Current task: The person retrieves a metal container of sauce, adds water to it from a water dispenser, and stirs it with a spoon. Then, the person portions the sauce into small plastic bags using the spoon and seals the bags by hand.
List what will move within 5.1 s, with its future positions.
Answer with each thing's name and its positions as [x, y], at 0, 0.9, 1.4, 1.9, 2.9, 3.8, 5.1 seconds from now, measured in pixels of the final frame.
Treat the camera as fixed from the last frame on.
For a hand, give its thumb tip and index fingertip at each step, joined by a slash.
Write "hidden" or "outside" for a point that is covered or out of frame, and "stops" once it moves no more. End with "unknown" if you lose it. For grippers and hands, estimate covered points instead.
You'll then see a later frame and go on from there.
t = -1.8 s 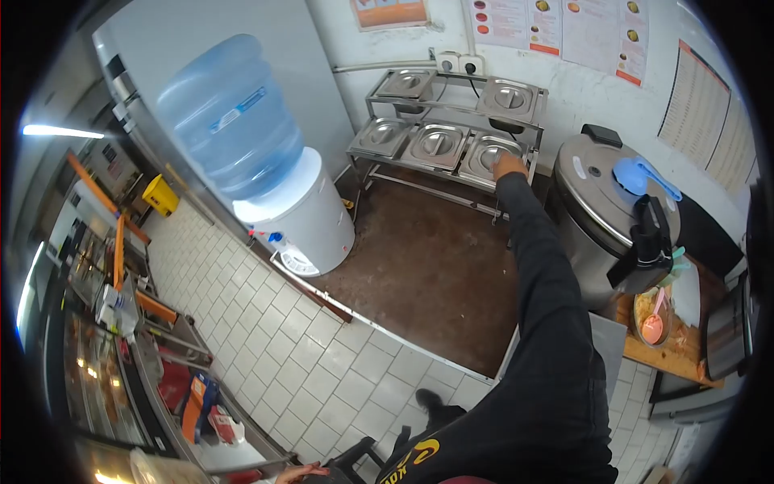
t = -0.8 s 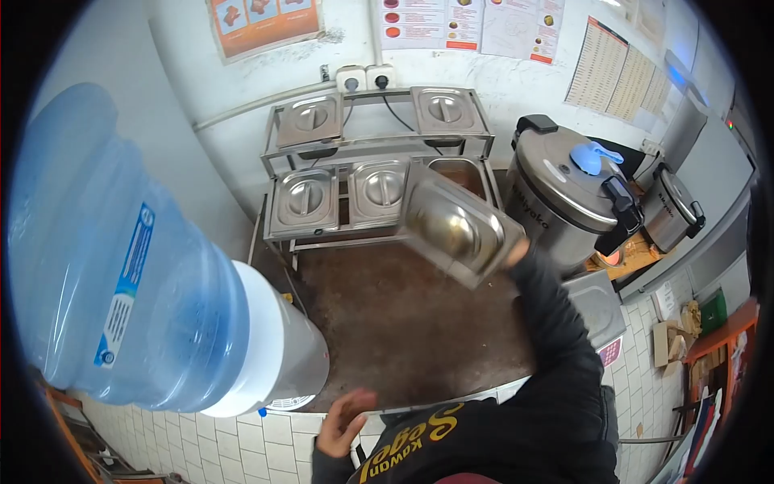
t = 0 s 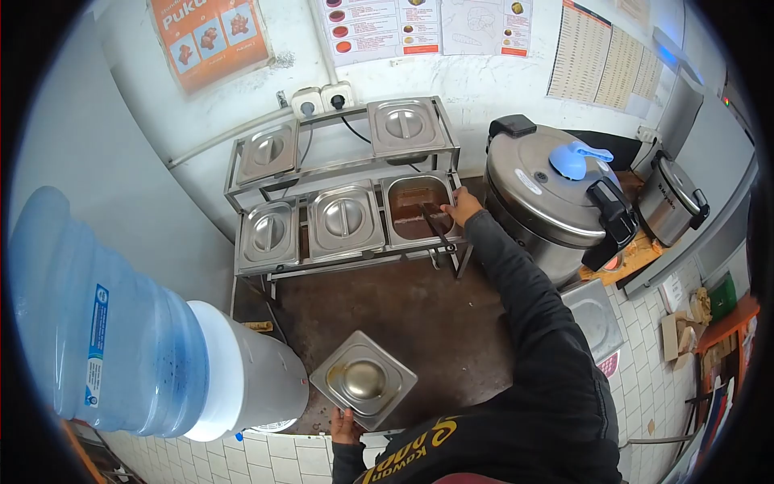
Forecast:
square steel lid: [363, 380] [401, 383] [438, 382] hidden hidden hidden hidden
steel sauce container: [420, 208] [445, 240] [546, 439] [628, 481] hidden hidden hidden
left hand: [348, 411]/[344, 399] [379, 406]/[382, 391] [410, 398]/[408, 380] [554, 372]/[545, 356] unknown
right hand: [443, 207]/[457, 195] [484, 243]/[490, 222] [570, 459]/[582, 449] outside unknown

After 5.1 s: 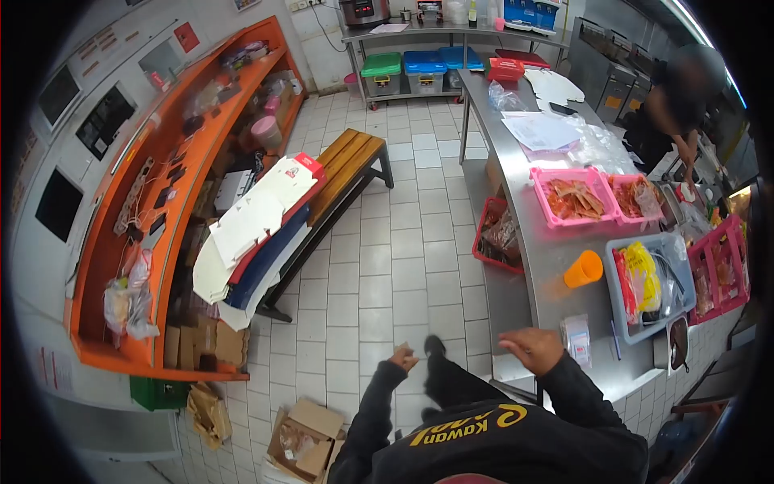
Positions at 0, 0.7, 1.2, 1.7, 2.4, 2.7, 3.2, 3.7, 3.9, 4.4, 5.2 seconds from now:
gray tape dispenser: hidden [230, 92] [230, 92] [230, 92] [230, 92] [228, 95] [238, 87] [332, 64] [385, 41] [480, 53] [509, 77]
left hand: [418, 361]/[409, 353] [357, 297]/[361, 299] [335, 125]/[336, 127] [380, 146]/[377, 151] [325, 115]/[321, 117] [337, 96]/[338, 100] [369, 77]/[368, 79] [392, 67]/[391, 70] [408, 63]/[406, 65] [428, 68]/[427, 71] [497, 55]/[501, 53]
right hand: [506, 346]/[509, 340] [378, 116]/[375, 114] [406, 62]/[406, 62] [353, 43]/[348, 44] [265, 62]/[264, 67] [237, 96]/[234, 93] [242, 85]/[241, 85] [326, 63]/[322, 71] [374, 42]/[374, 50] [473, 53]/[471, 61] [470, 82]/[474, 84]

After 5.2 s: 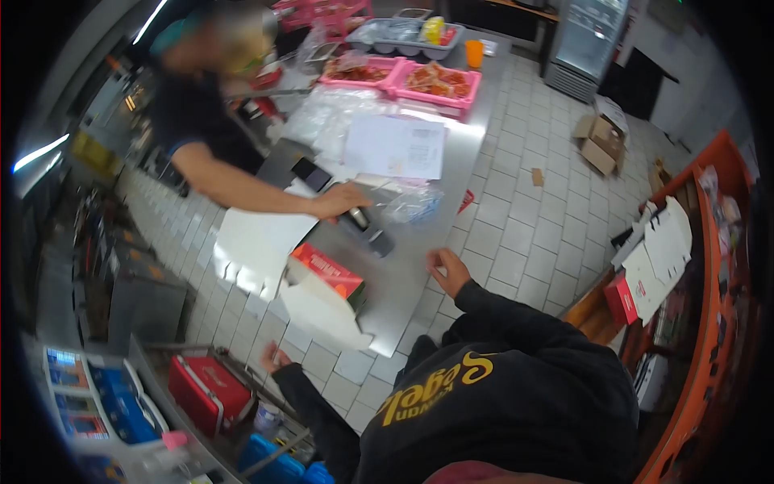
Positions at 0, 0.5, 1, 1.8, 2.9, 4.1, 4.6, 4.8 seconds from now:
left hand: [277, 350]/[268, 346] [541, 192]/[544, 177] [554, 120]/[553, 110] [516, 29]/[514, 28] [488, 40]/[479, 37] [483, 33]/[478, 30] stops
right hand: [431, 269]/[433, 255] [536, 287]/[539, 293] [566, 163]/[565, 170] [578, 113]/[576, 116] [473, 19]/[472, 21] [476, 37]/[472, 41] [472, 32]/[467, 38] [468, 29]/[464, 34]

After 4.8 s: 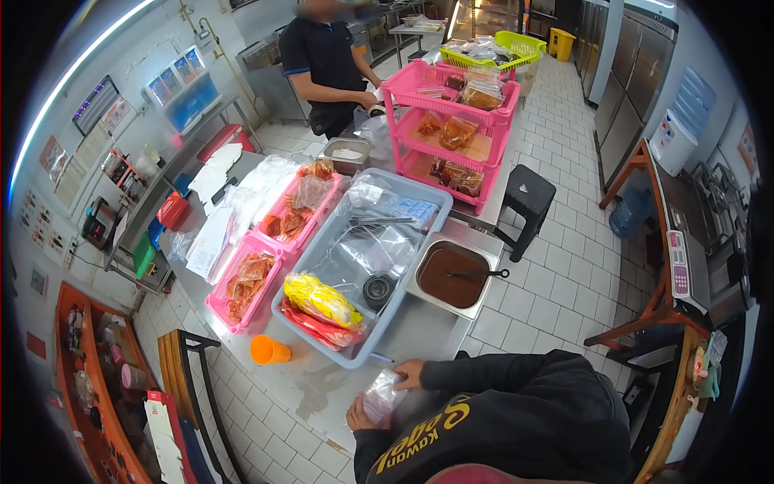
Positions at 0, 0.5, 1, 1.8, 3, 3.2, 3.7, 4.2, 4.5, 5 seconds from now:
labeled packet of plastic bags: [381, 401] [376, 407] [372, 411] [360, 419] stops
stack of small clear bags: [388, 386] [393, 386] [396, 381] [505, 335] [419, 423] [401, 448] [372, 471] [369, 480] [359, 483] outside
single small clear bag: hidden hidden hidden hidden [436, 384] [411, 409] [375, 455] [363, 473] [357, 480] [354, 478]
left hand: [390, 414]/[361, 395] [391, 420]/[362, 400] [375, 410]/[349, 390] [505, 340]/[495, 338] [415, 418]/[402, 415] [400, 441]/[395, 432] [387, 457]/[379, 460] [385, 471]/[378, 470] [369, 473]/[362, 474] outside
right hand: [396, 391]/[396, 380] [399, 393]/[396, 381] [406, 387]/[399, 375] [533, 323]/[524, 325] [451, 383]/[446, 381] [421, 398]/[413, 398] [383, 453]/[379, 448] [372, 477]/[365, 473] outside/[358, 479] [356, 466]/[354, 460]

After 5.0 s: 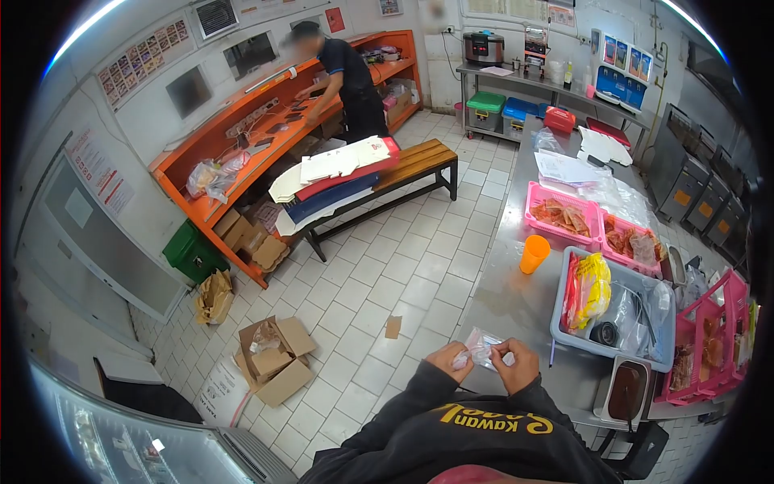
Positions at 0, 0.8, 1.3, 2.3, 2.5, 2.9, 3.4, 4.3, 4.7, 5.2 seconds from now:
stack of small clear bags: [461, 359] [478, 356] [480, 360] [468, 356] [464, 357] [477, 355] [480, 356] [527, 367] [561, 375] [571, 375]
single small clear bag: [481, 355] [494, 361] [494, 362] [495, 364] [491, 372] [500, 357] [501, 344] [544, 400] [573, 414] [600, 424]
left hand: [473, 358]/[469, 354] [484, 357]/[483, 341] [486, 359]/[483, 349] [489, 360]/[487, 361] [478, 352]/[479, 363] [495, 372]/[494, 363] [489, 357]/[490, 339] [531, 386]/[535, 363] [557, 380]/[560, 361] [602, 425]/[615, 394]
right hand: [496, 354]/[501, 351] [504, 366]/[510, 361] [502, 363]/[507, 357] [509, 359]/[508, 359] [507, 366]/[504, 372] [520, 346]/[516, 348] [513, 346]/[532, 336] [542, 413]/[548, 399] [571, 430]/[580, 417] [601, 436]/[608, 421]

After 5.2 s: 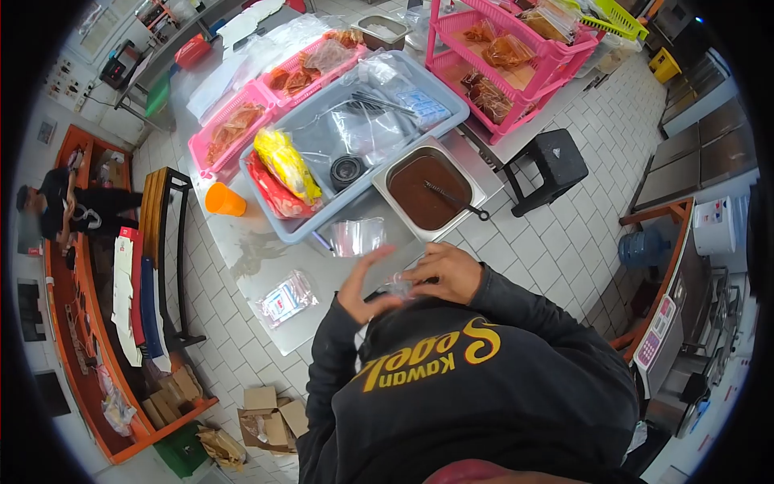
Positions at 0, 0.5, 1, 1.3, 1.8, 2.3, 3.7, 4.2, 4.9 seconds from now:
steel sauce container: [429, 190] [429, 190] [429, 190] [429, 190] [429, 190] [429, 190] [545, 232] [656, 254] [699, 213]
black-handled spoon: [456, 201] [456, 201] [460, 190] [447, 197] [474, 183] [481, 170] [560, 239] stops
single small clear bag: [398, 286] [420, 258] [402, 267] [405, 260] [412, 248] [412, 240] [520, 223] [638, 232] [701, 182]
left hand: [397, 289]/[378, 246] [437, 277]/[422, 240] [418, 278]/[397, 252] [406, 269]/[399, 246] [417, 262]/[399, 244] [420, 254]/[401, 237] [518, 227]/[519, 212] [642, 224]/[636, 225] [702, 181]/[700, 182]
right hand: [418, 291]/[406, 273] [483, 222]/[498, 199] [492, 187]/[486, 184] [466, 186]/[462, 183] [486, 166]/[484, 173] [516, 156]/[506, 161] [560, 253]/[562, 248] [657, 275]/[653, 274] [696, 228]/[697, 232]

